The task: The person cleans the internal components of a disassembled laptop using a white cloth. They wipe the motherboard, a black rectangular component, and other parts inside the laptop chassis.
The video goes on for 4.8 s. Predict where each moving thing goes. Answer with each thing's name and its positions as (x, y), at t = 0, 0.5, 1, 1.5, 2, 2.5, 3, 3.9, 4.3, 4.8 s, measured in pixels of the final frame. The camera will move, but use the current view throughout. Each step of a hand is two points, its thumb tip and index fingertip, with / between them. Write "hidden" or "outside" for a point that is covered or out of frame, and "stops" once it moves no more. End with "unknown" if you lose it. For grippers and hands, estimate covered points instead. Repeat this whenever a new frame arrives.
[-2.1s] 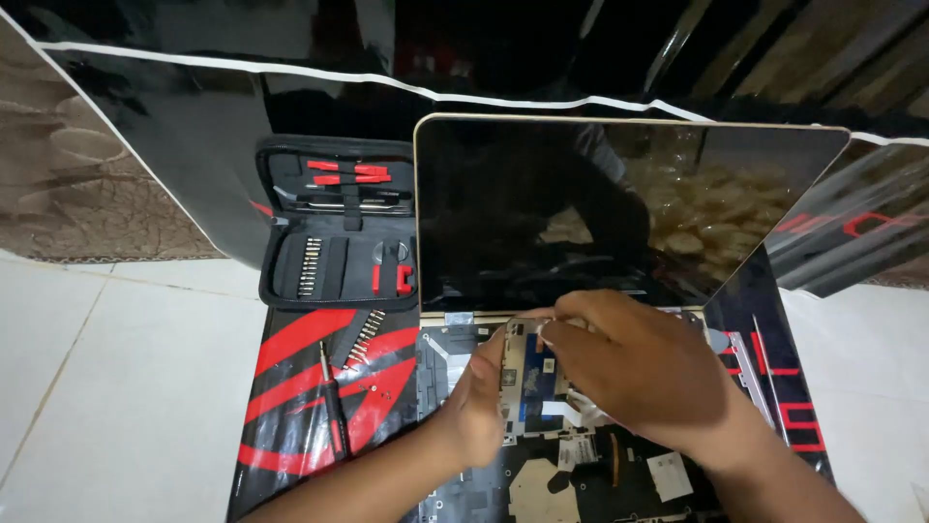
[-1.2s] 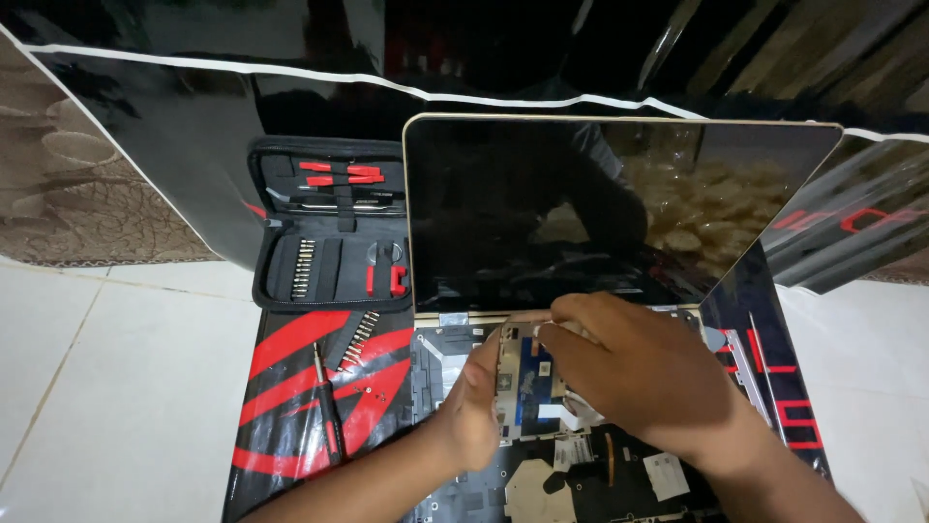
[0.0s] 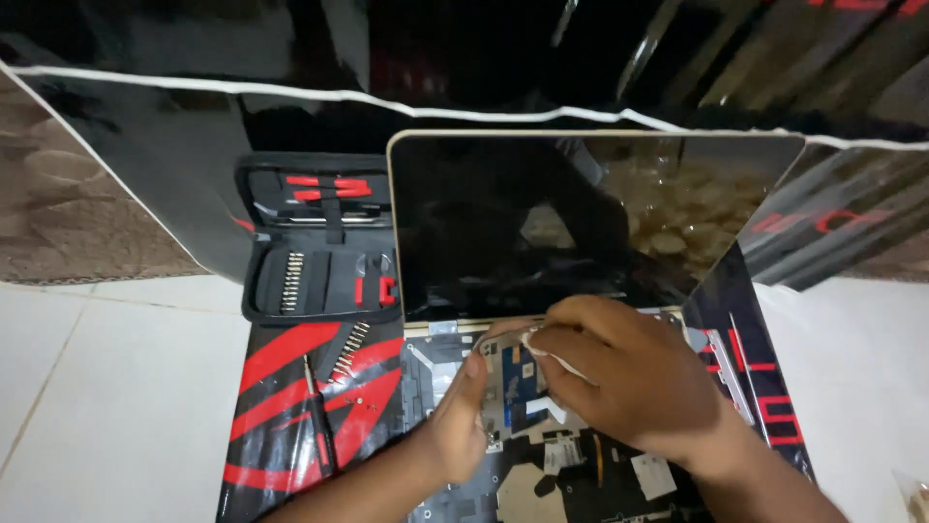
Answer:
left hand: (473, 350)/(546, 330) (477, 351)/(550, 334) (475, 356)/(542, 328) (476, 356)/(542, 329) (475, 361)/(549, 337) (478, 359)/(564, 346) (473, 355)/(555, 350) (475, 363)/(556, 359) (464, 360)/(554, 371) (464, 358)/(550, 355)
right hand: (544, 353)/(534, 342) (550, 351)/(542, 344) (546, 342)/(539, 337) (544, 351)/(532, 337) (545, 358)/(532, 342) (534, 369)/(520, 344) (554, 344)/(543, 333) (537, 332)/(523, 367) (543, 320)/(541, 374) (549, 344)/(564, 375)

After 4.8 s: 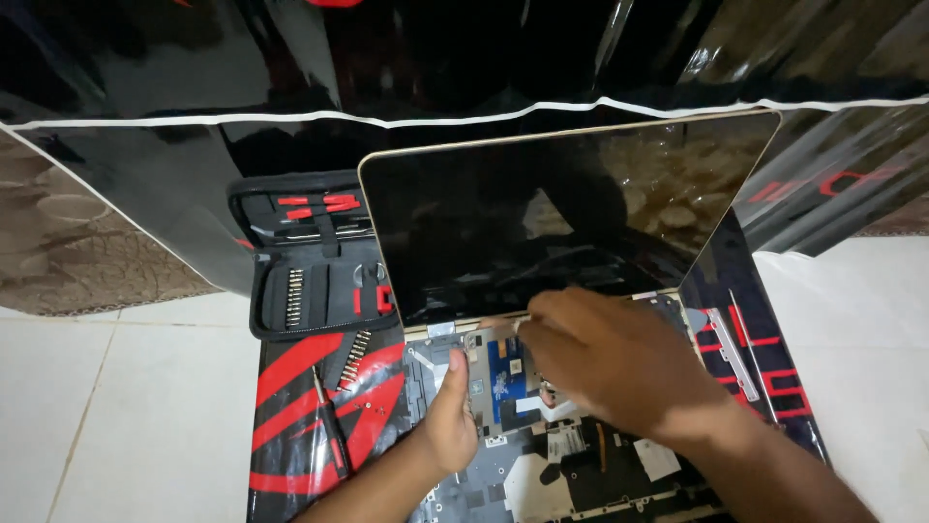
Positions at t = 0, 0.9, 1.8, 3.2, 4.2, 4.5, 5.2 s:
laptop touchpad module with blue circuit board and black face: (508, 376) (505, 366) (506, 333) (503, 356) (498, 369) (500, 370) (501, 378)
white cloth: (521, 325) hidden hidden (521, 340) (524, 348) (522, 352) hidden
left hand: (454, 357)/(539, 347) (470, 380)/(457, 349) (518, 351)/(509, 359) (520, 360)/(514, 373) (532, 376)/(537, 366) (529, 377)/(531, 362) (531, 382)/(539, 372)
right hand: (530, 340)/(548, 367) (549, 371)/(540, 348) (539, 341)/(529, 335) (537, 353)/(524, 346) (521, 386)/(502, 359) (525, 390)/(493, 360) (528, 405)/(515, 383)

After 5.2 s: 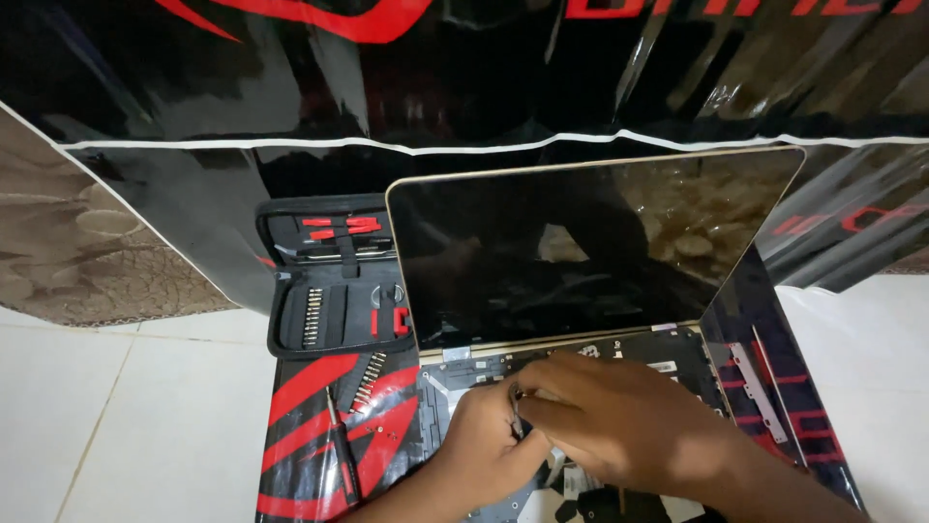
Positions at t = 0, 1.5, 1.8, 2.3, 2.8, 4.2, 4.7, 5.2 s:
laptop touchpad module with blue circuit board and black face: (518, 411) (538, 381) (540, 380) (534, 378) (528, 383) (523, 363) (525, 350) (541, 362)
white cloth: hidden (592, 337) (603, 330) (592, 339) (576, 341) (575, 328) (601, 336) (634, 347)
left hand: (549, 417)/(558, 406) (542, 390)/(555, 374) (538, 390)/(554, 365) (537, 390)/(547, 382) (540, 391)/(542, 395) (531, 371)/(534, 370) (521, 358)/(530, 351) (531, 362)/(539, 346)
right hand: (546, 440)/(534, 417) (585, 365)/(573, 358) (601, 364)/(579, 343) (581, 369)/(564, 349) (565, 371)/(551, 364) (572, 365)/(560, 330) (570, 339)/(561, 333) (604, 346)/(592, 334)

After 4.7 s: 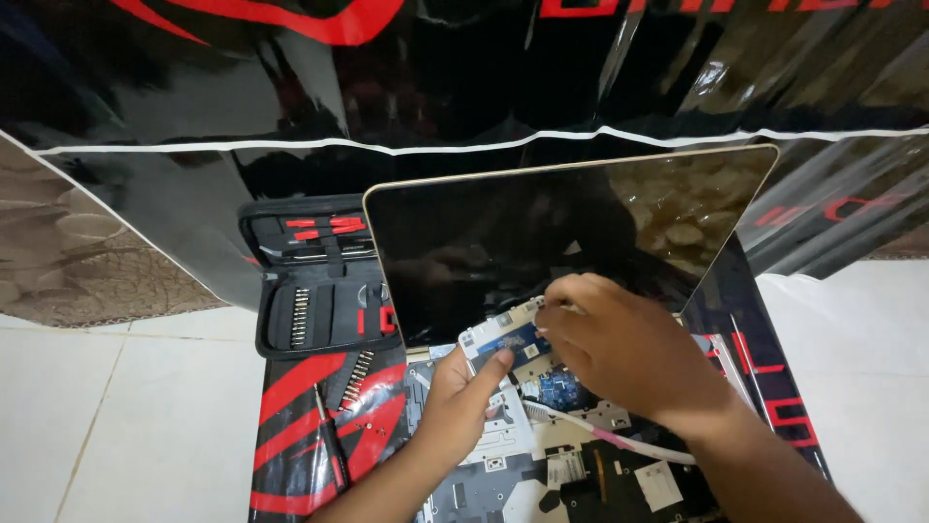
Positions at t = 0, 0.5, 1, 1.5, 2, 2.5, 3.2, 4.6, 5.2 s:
laptop touchpad module with blue circuit board and black face: (511, 344) (525, 357) (544, 332) (541, 348) (535, 350) (535, 340) (526, 337) (538, 377) (538, 383)
white cloth: (582, 331) (612, 342) (610, 321) (591, 310) (567, 327) (586, 331) (597, 299) (646, 354) (646, 355)
left hand: (506, 352)/(516, 344) (514, 357)/(523, 341) (536, 328)/(545, 311) (532, 344)/(541, 337) (539, 346)/(541, 346) (536, 336)/(541, 334) (533, 343)/(528, 357) (528, 418)/(551, 356) (544, 451)/(537, 290)
right hand: (553, 333)/(544, 327) (584, 342)/(573, 329) (597, 332)/(580, 316) (610, 334)/(575, 314) (582, 349)/(557, 331) (594, 366)/(555, 338) (588, 328)/(553, 304) (583, 346)/(570, 342) (575, 359)/(569, 330)

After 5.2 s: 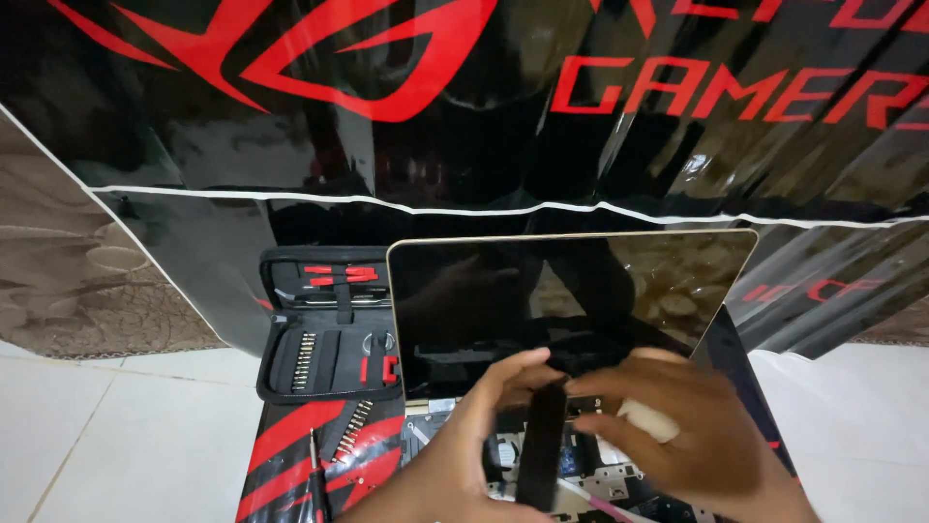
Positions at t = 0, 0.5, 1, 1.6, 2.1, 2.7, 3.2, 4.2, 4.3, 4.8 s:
laptop touchpad module with blue circuit board and black face: (541, 443) (540, 429) (541, 438) (550, 432) (547, 431) (550, 436) (551, 438) (554, 418) (555, 421) (541, 414)
white cloth: (646, 421) (628, 403) (623, 411) (627, 398) stops
left hand: (549, 510)/(542, 351) (579, 479)/(532, 360) (577, 487)/(534, 375) (577, 474)/(546, 372) (571, 471)/(550, 378) (562, 491)/(559, 372) (561, 489)/(559, 385) (543, 408)/(553, 384) (543, 416)/(561, 387) (569, 467)/(550, 384)
right hand: (577, 422)/(571, 393) (574, 398)/(555, 395) (567, 417)/(563, 427) (569, 392)/(560, 395) (570, 397)/(568, 409) (572, 396)/(570, 402) (577, 396)/(578, 404) (576, 395)/(569, 397) (577, 392)/(576, 396) (577, 392)/(565, 393)

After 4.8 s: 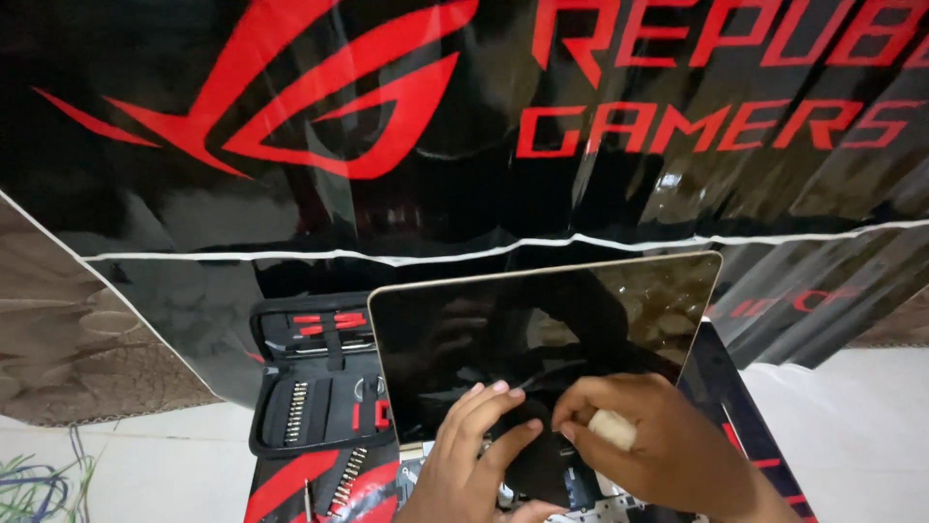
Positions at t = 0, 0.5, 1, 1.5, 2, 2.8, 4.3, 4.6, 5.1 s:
laptop touchpad module with blue circuit board and black face: (531, 453) (525, 447) (524, 445) (521, 441) (522, 445) (524, 450) (531, 452) (533, 454) (489, 428)
white cloth: (611, 430) (604, 437) (608, 434) (597, 427) (589, 428) (592, 433) (598, 423) (598, 426) (609, 425)
left hand: (562, 507)/(538, 421) (566, 501)/(547, 437) (564, 499)/(539, 430) (563, 496)/(538, 430) (556, 493)/(540, 437) (551, 483)/(549, 445) (557, 494)/(558, 451) (562, 485)/(561, 454) (436, 413)/(502, 384)
right hand: (564, 428)/(553, 430) (557, 437)/(550, 444) (566, 431)/(545, 426) (561, 440)/(559, 435) (549, 435)/(548, 434) (569, 448)/(560, 443) (565, 432)/(562, 433) (572, 438)/(568, 436) (572, 429)/(564, 425)

